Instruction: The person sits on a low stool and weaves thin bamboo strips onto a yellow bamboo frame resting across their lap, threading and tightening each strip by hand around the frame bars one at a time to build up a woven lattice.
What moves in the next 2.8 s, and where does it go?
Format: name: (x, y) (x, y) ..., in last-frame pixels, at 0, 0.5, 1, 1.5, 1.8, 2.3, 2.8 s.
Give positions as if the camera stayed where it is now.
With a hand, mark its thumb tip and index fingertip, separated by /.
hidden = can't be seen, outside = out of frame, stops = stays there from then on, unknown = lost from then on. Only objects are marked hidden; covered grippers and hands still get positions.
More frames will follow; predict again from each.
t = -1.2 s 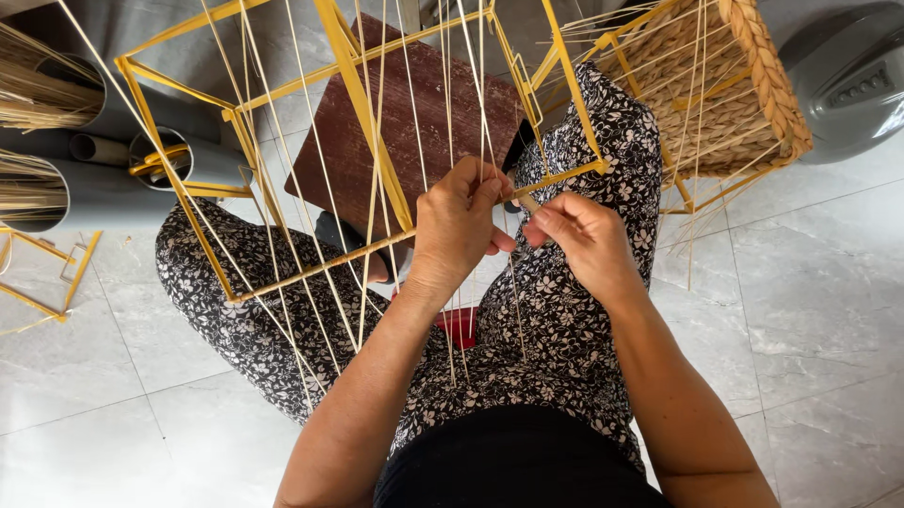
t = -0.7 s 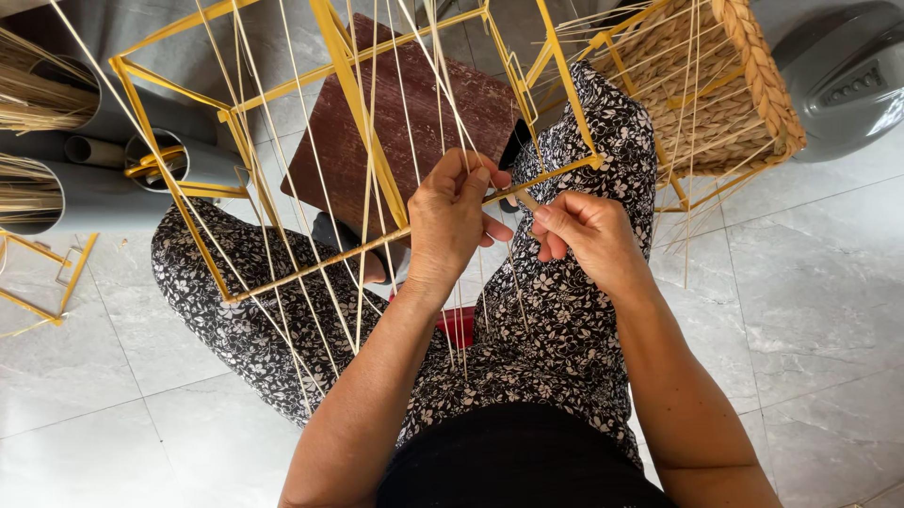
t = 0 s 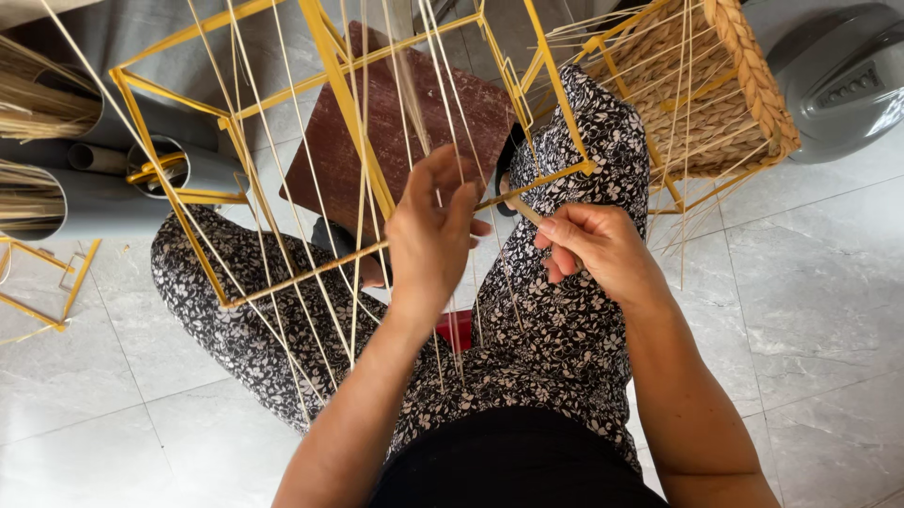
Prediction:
flat tan binding strip: (524, 210) (522, 165) (497, 113) (500, 114) (501, 113) (498, 100) (482, 97)
thin bamboo stick: (686, 138) (686, 138) (686, 138) (750, 105) (746, 105) (784, 44) (663, 10)
left hand: (465, 186)/(454, 156) (512, 189)/(508, 179) (508, 181)/(510, 187) (509, 182)/(507, 188) (509, 183)/(508, 189) (507, 179)/(504, 186) (509, 173)/(505, 178)
right hand: (545, 220)/(543, 245) (538, 165)/(513, 167) (686, 125)/(690, 130) (723, 135)/(721, 134) (713, 129)/(715, 132) (730, 125)/(731, 120) outside/(668, 3)

